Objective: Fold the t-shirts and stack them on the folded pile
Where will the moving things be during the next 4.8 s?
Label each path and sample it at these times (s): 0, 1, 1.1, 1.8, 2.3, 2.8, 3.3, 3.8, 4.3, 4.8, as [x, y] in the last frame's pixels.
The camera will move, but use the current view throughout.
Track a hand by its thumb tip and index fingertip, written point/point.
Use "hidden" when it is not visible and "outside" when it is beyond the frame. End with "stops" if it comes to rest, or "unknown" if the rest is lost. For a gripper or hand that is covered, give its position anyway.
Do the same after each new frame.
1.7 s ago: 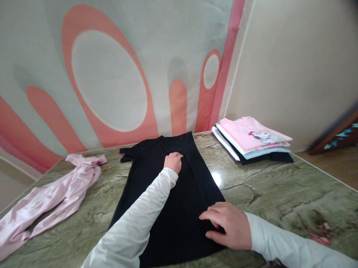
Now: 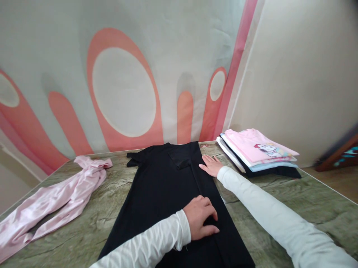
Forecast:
black t-shirt: [171, 198] [171, 198] [172, 198] [185, 190] [183, 186] [176, 188] [176, 181] stops
left hand: [220, 235]/[217, 221] [150, 201]/[149, 185] [151, 201]/[150, 186] [168, 229]/[167, 208] [174, 168]/[168, 161] [165, 176]/[164, 166] [175, 156]/[172, 153] [177, 159]/[173, 157] [178, 156]/[180, 152] [178, 154]/[181, 150]
right hand: [200, 164]/[203, 156] [205, 177]/[204, 167] [205, 179]/[203, 169] [221, 169]/[217, 167] [223, 194]/[219, 188] [218, 228]/[211, 227] [199, 146]/[196, 143] [194, 144]/[192, 142] [190, 142]/[189, 144] [193, 138]/[193, 143]

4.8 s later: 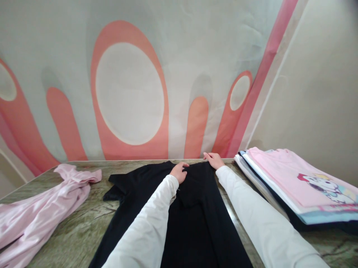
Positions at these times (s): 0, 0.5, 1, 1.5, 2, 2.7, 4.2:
black t-shirt: [179, 213] [180, 214] [183, 222] [189, 247] stops
left hand: [186, 173]/[189, 167] [182, 174]/[182, 170] [208, 188]/[210, 178] [209, 187]/[208, 175] [206, 183]/[203, 173] [203, 180]/[202, 170] [214, 201]/[213, 188]
right hand: [205, 153]/[205, 159] [204, 156]/[207, 159] [205, 157]/[206, 160] [213, 189]/[207, 178] [208, 176]/[205, 168] [216, 186]/[213, 176] outside/[226, 258]

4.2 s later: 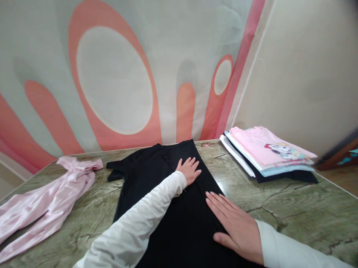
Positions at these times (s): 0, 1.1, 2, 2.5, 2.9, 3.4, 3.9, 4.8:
black t-shirt: [180, 205] [180, 205] [174, 193] [173, 192] [177, 187] [176, 189] [175, 193] [175, 194]
left hand: [201, 171]/[200, 163] [196, 171]/[190, 165] [166, 156]/[164, 156] [163, 156]/[163, 152] [178, 161]/[178, 156] [177, 161]/[173, 154] [171, 159]/[171, 154] [164, 156]/[162, 157]
right hand: [214, 237]/[206, 202] [187, 154]/[184, 150] [182, 154]/[182, 149] [182, 154]/[183, 148] [186, 148]/[187, 145] [189, 144]/[190, 139] [186, 162]/[182, 158] [181, 172]/[180, 173]

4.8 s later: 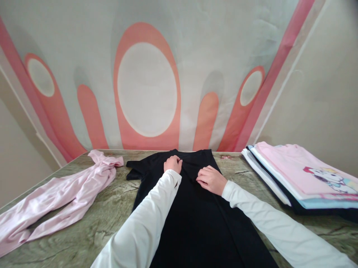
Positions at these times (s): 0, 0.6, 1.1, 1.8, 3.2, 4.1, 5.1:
black t-shirt: [193, 205] [194, 204] [193, 204] [194, 203] [191, 206] [191, 206] [180, 222]
left hand: [182, 161]/[179, 162] [188, 162]/[191, 158] [190, 166]/[191, 160] [192, 165]/[192, 165] [202, 180]/[197, 164] [197, 173]/[194, 164] [131, 175]/[121, 168]
right hand: [199, 182]/[198, 182] [203, 184]/[196, 181] [202, 187]/[196, 184] [198, 185]/[198, 185] [203, 157]/[204, 151] [210, 197]/[204, 181] [212, 203]/[207, 184]

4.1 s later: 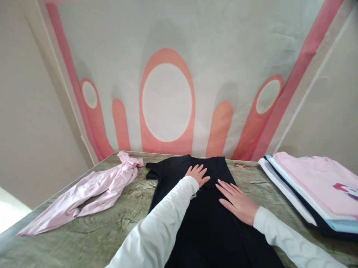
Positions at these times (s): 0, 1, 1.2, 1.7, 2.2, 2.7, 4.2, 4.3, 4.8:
black t-shirt: [201, 211] [192, 222] [191, 223] [186, 224] [197, 225] [220, 233] [220, 224] [222, 225] [223, 228]
left hand: [210, 178]/[207, 169] [151, 174]/[143, 167] [156, 174]/[146, 169] [159, 168]/[156, 168] [169, 158]/[166, 157] [206, 158]/[202, 156] [201, 192]/[202, 179] [204, 227]/[206, 203] [193, 259]/[193, 238]
right hand: [222, 202]/[216, 186] [223, 208]/[219, 190] [217, 229]/[209, 203] outside outside outside [223, 173]/[223, 167] unknown

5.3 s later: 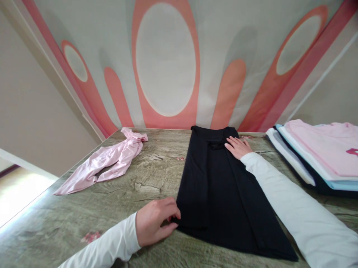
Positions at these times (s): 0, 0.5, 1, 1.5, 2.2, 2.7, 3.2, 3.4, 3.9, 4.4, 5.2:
black t-shirt: [224, 189] [221, 187] [218, 186] [217, 180] [215, 174] [215, 174] [215, 172] [212, 172] [210, 171] [213, 168] [214, 169]
left hand: [176, 225]/[180, 222] [179, 221]/[183, 224] [169, 230]/[176, 230] unknown
right hand: [227, 145]/[227, 139] [226, 144]/[226, 139] [223, 146]/[227, 141] [222, 155]/[230, 151] [223, 141]/[228, 133] [226, 139]/[225, 131] [214, 134]/[214, 131] [196, 126]/[198, 126] [197, 124]/[198, 126] [198, 131]/[196, 129] [226, 150]/[222, 144]

